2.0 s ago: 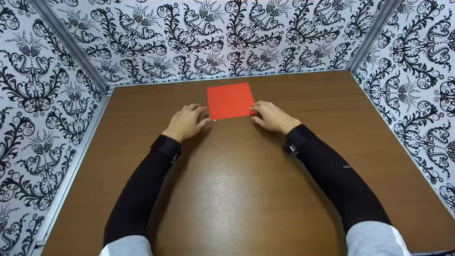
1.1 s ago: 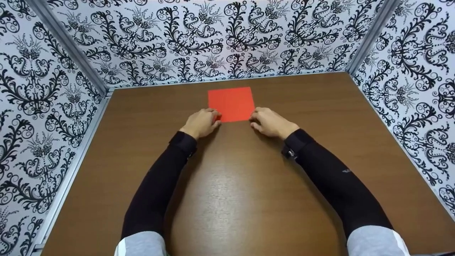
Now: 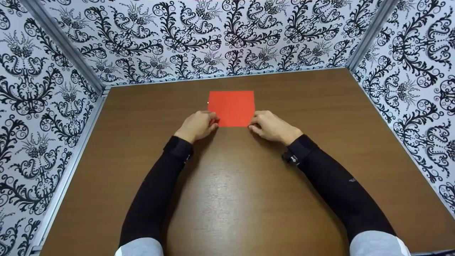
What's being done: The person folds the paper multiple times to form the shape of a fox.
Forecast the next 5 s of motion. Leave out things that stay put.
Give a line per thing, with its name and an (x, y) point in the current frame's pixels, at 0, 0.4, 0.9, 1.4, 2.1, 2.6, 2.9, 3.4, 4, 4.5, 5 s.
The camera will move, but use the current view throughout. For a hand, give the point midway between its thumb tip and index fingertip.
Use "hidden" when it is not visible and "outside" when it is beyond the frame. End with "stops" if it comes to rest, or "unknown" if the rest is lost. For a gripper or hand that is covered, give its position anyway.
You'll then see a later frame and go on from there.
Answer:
red origami paper: (232, 109) (232, 113) (233, 117) (234, 121) (234, 127) (234, 130) stops
left hand: (218, 125) (217, 128) (217, 130) (218, 134) (217, 138) (216, 141) (218, 138) (229, 139) (226, 139) (226, 135) (220, 118)
right hand: (251, 129) (251, 127) (251, 131) (251, 136) (251, 146) (250, 149) (250, 150) (249, 151) (246, 153) stops

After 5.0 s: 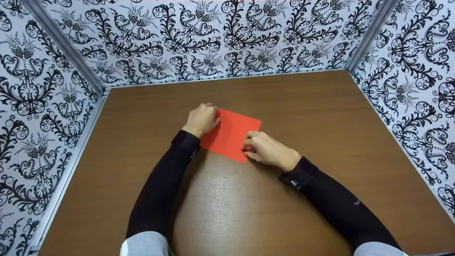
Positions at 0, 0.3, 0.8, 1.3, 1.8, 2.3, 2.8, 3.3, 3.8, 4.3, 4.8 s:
left hand: (219, 119) (219, 117) (219, 116) (220, 116) (221, 113) (220, 110) (221, 113) (223, 119) (226, 125) (227, 133) (229, 138)

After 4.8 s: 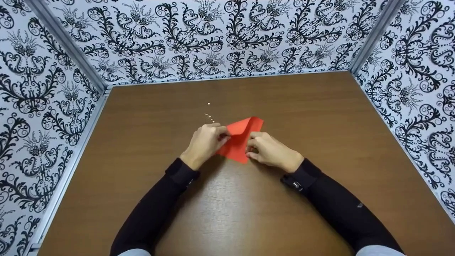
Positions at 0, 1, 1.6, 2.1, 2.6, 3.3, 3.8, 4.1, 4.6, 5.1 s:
left hand: (231, 138) (236, 148) (238, 156) (238, 158) (238, 159) (234, 158) (236, 159) (237, 160) stops

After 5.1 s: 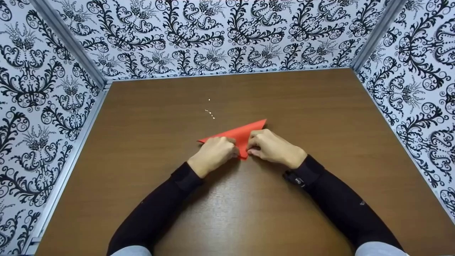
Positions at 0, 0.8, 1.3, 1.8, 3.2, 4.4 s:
right hand: (249, 154) (249, 153) (249, 153) (248, 153) (236, 134) (231, 131)

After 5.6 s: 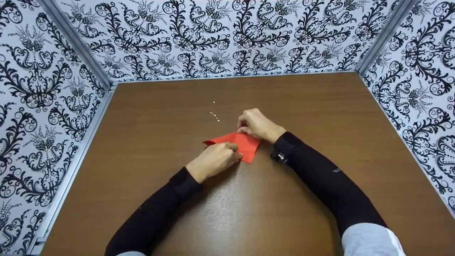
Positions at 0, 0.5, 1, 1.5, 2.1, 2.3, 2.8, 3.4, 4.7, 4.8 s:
right hand: (238, 132) (240, 133) (242, 131) (246, 129) (254, 127) (258, 126) (267, 123) (273, 120) (252, 145) (252, 146)

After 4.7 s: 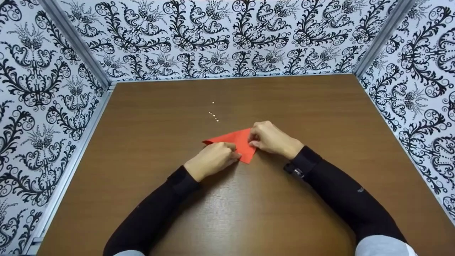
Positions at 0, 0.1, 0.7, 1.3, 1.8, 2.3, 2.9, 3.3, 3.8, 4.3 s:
left hand: (237, 162) (237, 162) (240, 159) (239, 141) (237, 139) (235, 140) (235, 139) (233, 140) (227, 142) (219, 144)

